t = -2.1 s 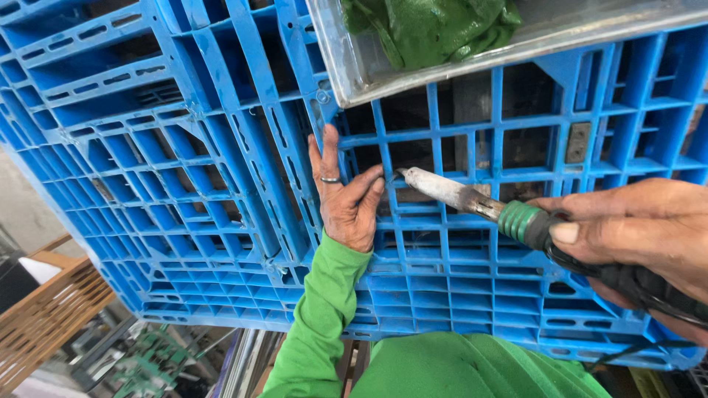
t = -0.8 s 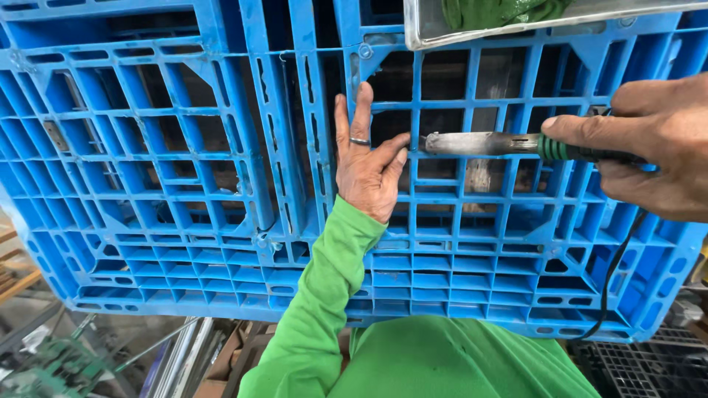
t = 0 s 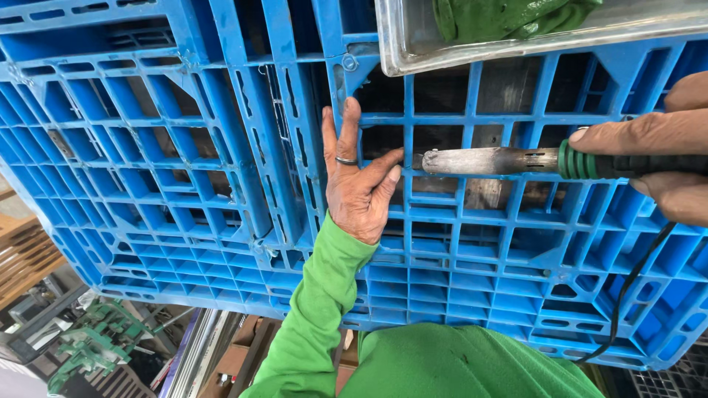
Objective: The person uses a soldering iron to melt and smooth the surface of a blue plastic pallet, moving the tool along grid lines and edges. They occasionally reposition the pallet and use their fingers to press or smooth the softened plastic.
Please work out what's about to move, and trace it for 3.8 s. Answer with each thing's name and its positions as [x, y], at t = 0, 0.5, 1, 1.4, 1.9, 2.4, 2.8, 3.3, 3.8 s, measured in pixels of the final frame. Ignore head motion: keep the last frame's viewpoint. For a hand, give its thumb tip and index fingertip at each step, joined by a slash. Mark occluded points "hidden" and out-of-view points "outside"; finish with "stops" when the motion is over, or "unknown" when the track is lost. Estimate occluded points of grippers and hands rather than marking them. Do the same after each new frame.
soldering iron with green and black handle: [570, 160] [569, 157] [561, 156] [572, 151] [549, 157] [607, 227] [503, 286] [493, 292] [491, 286]
left hand: [403, 170]/[406, 155] [402, 167]/[406, 150] [402, 167]/[408, 148] [401, 165]/[406, 149] [397, 167]/[403, 152] [376, 179]/[391, 165] [364, 174]/[376, 169] [354, 168]/[335, 136] [352, 164]/[328, 127]
right hand: [623, 181]/[571, 141] [623, 174]/[567, 142] [622, 175]/[570, 150] [617, 174]/[568, 147] [614, 172]/[556, 148] [649, 283]/[630, 216] [516, 328]/[509, 315] [500, 321]/[492, 302] [502, 318]/[491, 292]

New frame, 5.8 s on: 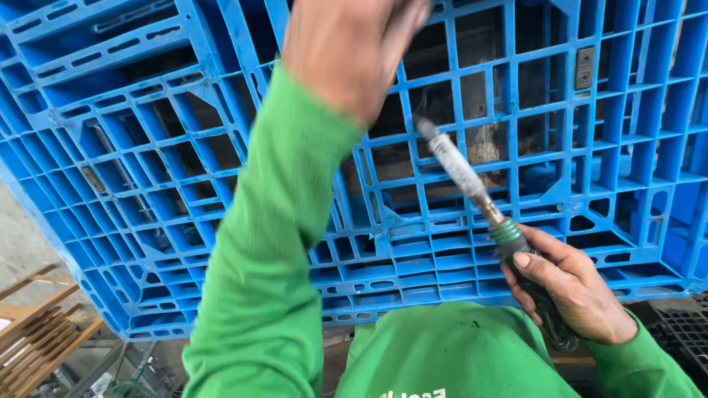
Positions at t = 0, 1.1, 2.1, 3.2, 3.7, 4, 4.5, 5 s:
soldering iron with green and black handle: [502, 229] [630, 279] [482, 285] [290, 246] [316, 261] [304, 250] [281, 230] [263, 180]
right hand: [519, 259]/[498, 229] [628, 325]/[631, 269] [500, 323]/[496, 272] [469, 166]/[513, 141] [449, 176]/[494, 149] [451, 180]/[495, 155] [455, 177]/[492, 152] [467, 179]/[491, 154]

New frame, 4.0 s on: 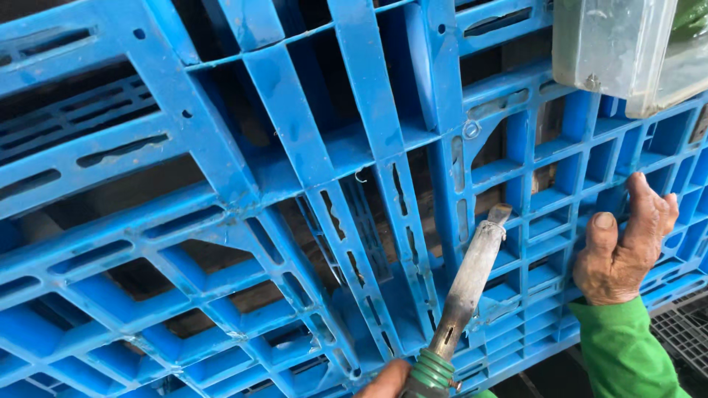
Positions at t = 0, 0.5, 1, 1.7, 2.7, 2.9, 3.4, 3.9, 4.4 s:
soldering iron with green and black handle: [432, 346] [416, 335] [432, 284] [444, 284] [449, 265] [447, 269] [446, 285] [444, 284] [453, 292]
right hand: [599, 214]/[636, 176] [594, 208]/[619, 171] [599, 207]/[605, 173] [602, 204]/[602, 169] stops

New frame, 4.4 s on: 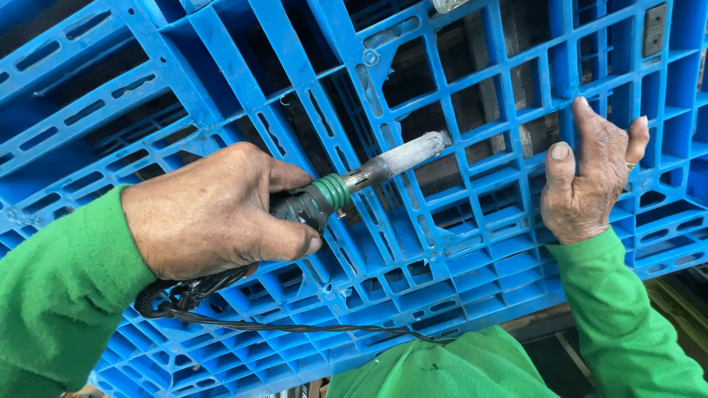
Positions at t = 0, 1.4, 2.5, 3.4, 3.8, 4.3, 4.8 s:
soldering iron with green and black handle: [332, 191] [678, 291] [566, 239] [555, 287] [559, 282] [542, 238] [527, 224]
left hand: [328, 251]/[303, 238] [446, 256]/[409, 215] [410, 171]/[372, 144] [399, 207]/[354, 171] [396, 172]/[374, 156] [394, 185]/[376, 161] [387, 181]/[376, 156]
right hand: [558, 143]/[581, 103] [618, 306]/[627, 277] [571, 287]/[588, 214] [539, 335]/[533, 281] [555, 326]/[565, 260] [554, 265]/[550, 215] [537, 253]/[534, 200]

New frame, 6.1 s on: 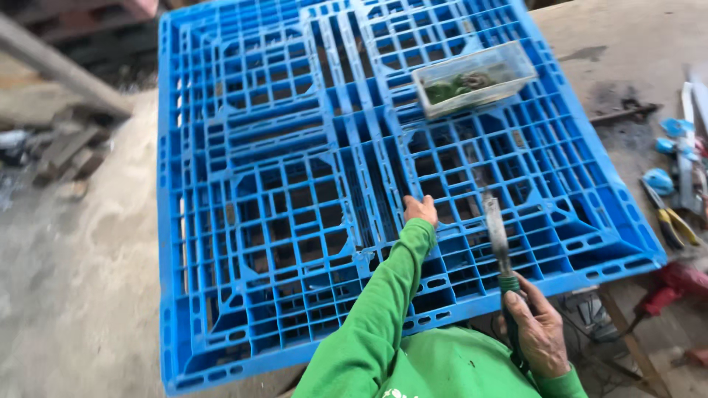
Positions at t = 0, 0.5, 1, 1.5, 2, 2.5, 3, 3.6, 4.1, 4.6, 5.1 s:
soldering iron with green and black handle: [508, 281] [506, 322] [498, 292] [510, 297] [507, 259] [481, 224] [478, 222] [477, 224] stops
left hand: [427, 194]/[411, 198] [414, 205]/[399, 214] [417, 205]/[400, 212] [414, 213]/[390, 212] [416, 221]/[406, 226] [412, 217]/[407, 223] [408, 215]/[403, 219] [414, 222]/[403, 221] stops
right hand: [510, 297]/[508, 275] [505, 338]/[503, 315] [504, 309]/[496, 285] [512, 314]/[511, 285] [516, 276]/[509, 246] [492, 236]/[479, 211] [490, 234]/[475, 208] [488, 235]/[472, 209] [487, 238]/[475, 214] stops

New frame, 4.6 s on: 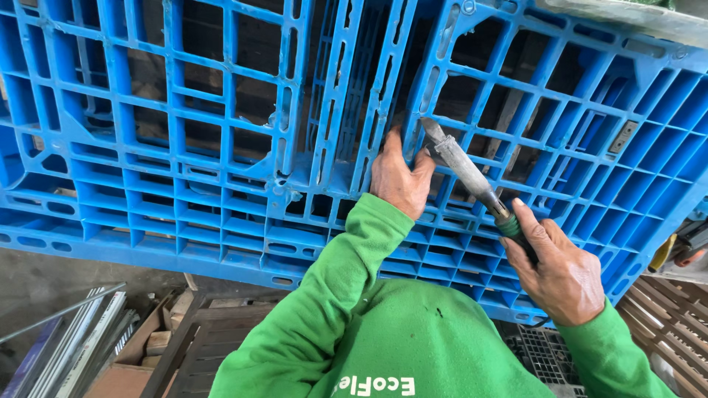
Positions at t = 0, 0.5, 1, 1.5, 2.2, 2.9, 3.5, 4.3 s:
soldering iron with green and black handle: [507, 223] [508, 219] [511, 228] [508, 235] [509, 229] [487, 233] [455, 250] [454, 219]
left hand: [427, 151]/[411, 127] [427, 155]/[408, 131] [423, 157]/[402, 136] [422, 160]/[403, 140] [420, 152]/[407, 142] [419, 151]/[417, 119] [402, 133]/[406, 105] [391, 126]/[392, 87]
right hand: [505, 243]/[518, 199] [506, 241]/[520, 195] [508, 249]/[520, 208] [504, 256]/[517, 216] [507, 250]/[519, 208] [475, 254]/[500, 210] [461, 276]/[448, 240] [465, 247]/[431, 224]

